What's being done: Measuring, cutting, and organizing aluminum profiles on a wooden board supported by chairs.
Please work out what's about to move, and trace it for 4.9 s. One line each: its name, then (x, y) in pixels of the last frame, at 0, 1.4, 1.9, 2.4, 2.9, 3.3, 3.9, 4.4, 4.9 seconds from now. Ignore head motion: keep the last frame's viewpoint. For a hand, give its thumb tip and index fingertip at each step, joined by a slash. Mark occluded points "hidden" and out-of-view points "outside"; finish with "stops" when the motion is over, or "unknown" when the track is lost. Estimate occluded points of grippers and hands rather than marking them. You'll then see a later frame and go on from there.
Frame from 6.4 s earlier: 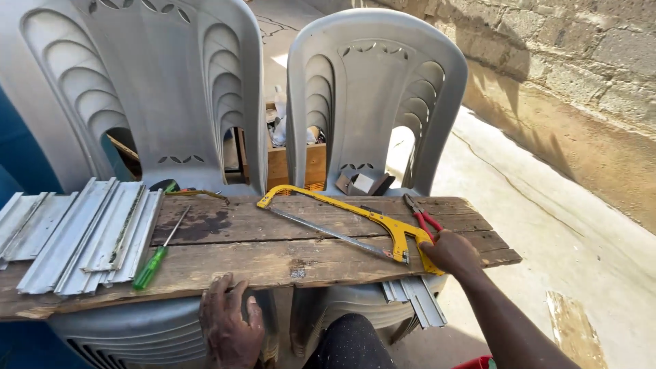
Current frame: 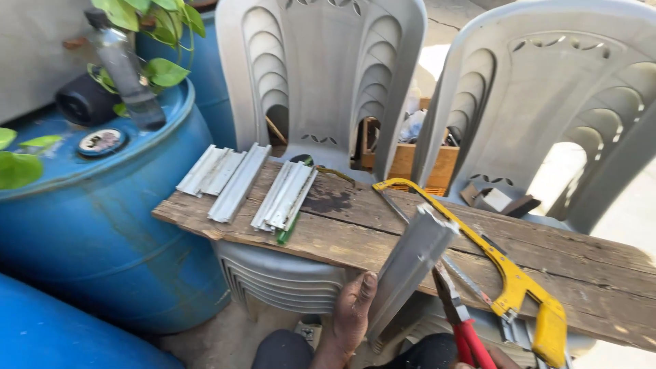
red-handled pliers: (461, 323) (459, 324) (454, 327) (451, 339) (450, 338) (471, 312) (478, 311) (464, 323) (458, 336)
long white aluminum profile: (408, 272) (385, 288) (385, 287) (377, 296) (372, 294) (439, 335) (458, 352) (444, 338) (397, 333)
left hand: (369, 278)/(382, 292) (391, 283)/(383, 284) (398, 288)/(382, 283) (376, 279)/(370, 277) (360, 274)/(368, 269) (431, 343)/(438, 318) (460, 368)/(455, 341) (386, 286)/(397, 300) (378, 298)/(379, 288)
right hand: (454, 355)/(468, 337) (467, 368)/(461, 330) outside/(456, 359) outside/(458, 357) outside outside/(469, 326) outside/(464, 343) outside/(454, 352) outside/(447, 357)

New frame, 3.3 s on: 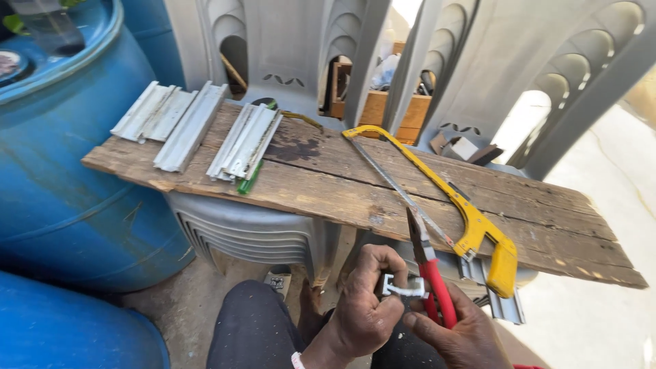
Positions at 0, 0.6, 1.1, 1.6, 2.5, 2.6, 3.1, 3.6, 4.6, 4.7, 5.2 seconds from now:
red-handled pliers: (427, 264) (435, 264) (422, 276) (415, 288) (357, 324) (357, 325) (357, 326) (354, 326) (356, 334) (353, 337) (349, 332)
long white aluminum profile: (398, 290) (415, 304) (402, 291) (356, 289) (246, 247) (244, 246) (244, 244) (240, 243) (207, 252) stops
left hand: (389, 297)/(398, 273) (417, 319)/(414, 295) (346, 242)/(357, 255) (337, 255)/(338, 244) (230, 238)/(220, 224) (229, 238)/(215, 222) (230, 236)/(210, 217) (198, 219)/(207, 184) (201, 223)/(211, 186) (182, 221)/(199, 185) (174, 219)/(201, 183)
right hand: (408, 319)/(424, 277) (406, 321)/(420, 294) (397, 323)/(411, 304) (418, 338)/(404, 309) (387, 365)/(368, 335) (384, 365)/(366, 334) (381, 368)/(365, 340) (374, 357)/(356, 330) (360, 326)/(353, 339) (360, 323)/(350, 335) (359, 316)/(348, 343)

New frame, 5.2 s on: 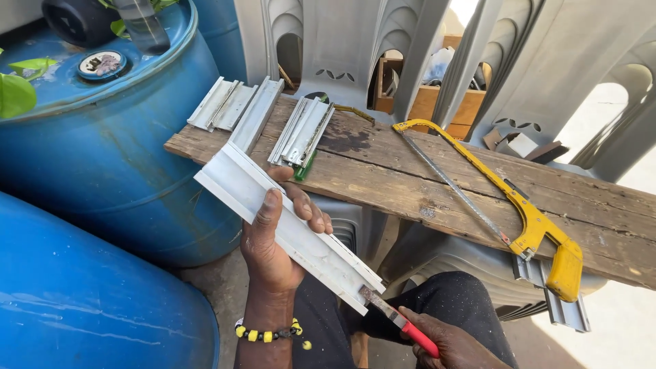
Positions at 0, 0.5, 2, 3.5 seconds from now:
red-handled pliers: (403, 324) (405, 329) hidden (467, 277)
long white aluminum profile: (290, 228) (287, 226) hidden (375, 249)
left hand: (271, 198)/(289, 168) (267, 196)/(285, 165) (477, 319)/(477, 307) (336, 218)/(340, 207)

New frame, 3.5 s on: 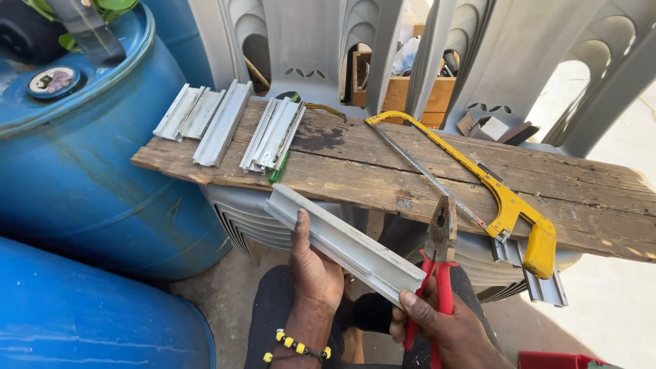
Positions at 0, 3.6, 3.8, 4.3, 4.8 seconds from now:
red-handled pliers: (439, 264) (408, 301) (422, 254) (493, 172) (402, 169)
long white aluminum profile: (346, 246) (276, 219) (275, 206) (266, 203) (323, 180)
left hand: (301, 219)/(310, 207) (248, 185)/(256, 177) (232, 195)/(245, 179) (245, 188)/(254, 178) (326, 165)/(322, 176)
right hand: (408, 294)/(397, 285) (437, 329)/(427, 295) (419, 290)/(410, 268) (451, 200)/(443, 190) (393, 192)/(398, 182)

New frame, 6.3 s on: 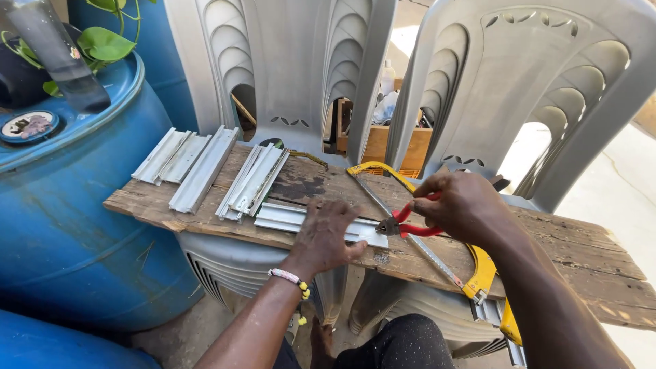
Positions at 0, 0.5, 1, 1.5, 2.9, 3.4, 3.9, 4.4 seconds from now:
red-handled pliers: (406, 222) (391, 205) (408, 210) (410, 216) (447, 188) (429, 197) (415, 216) (409, 209)
left hand: (372, 248)/(362, 217) (390, 240)/(374, 226) (384, 256)/(364, 227) (383, 253)/(370, 223) (383, 249)/(368, 219) (386, 252)/(372, 221) (384, 254)/(370, 223) (383, 250)/(368, 218)
right hand: (416, 204)/(417, 198) (389, 151)/(387, 154) (435, 162)/(417, 174) (438, 167)/(421, 185) (503, 135)/(482, 153) (467, 145)/(452, 165) (437, 163)/(432, 183) (427, 175)/(422, 177)

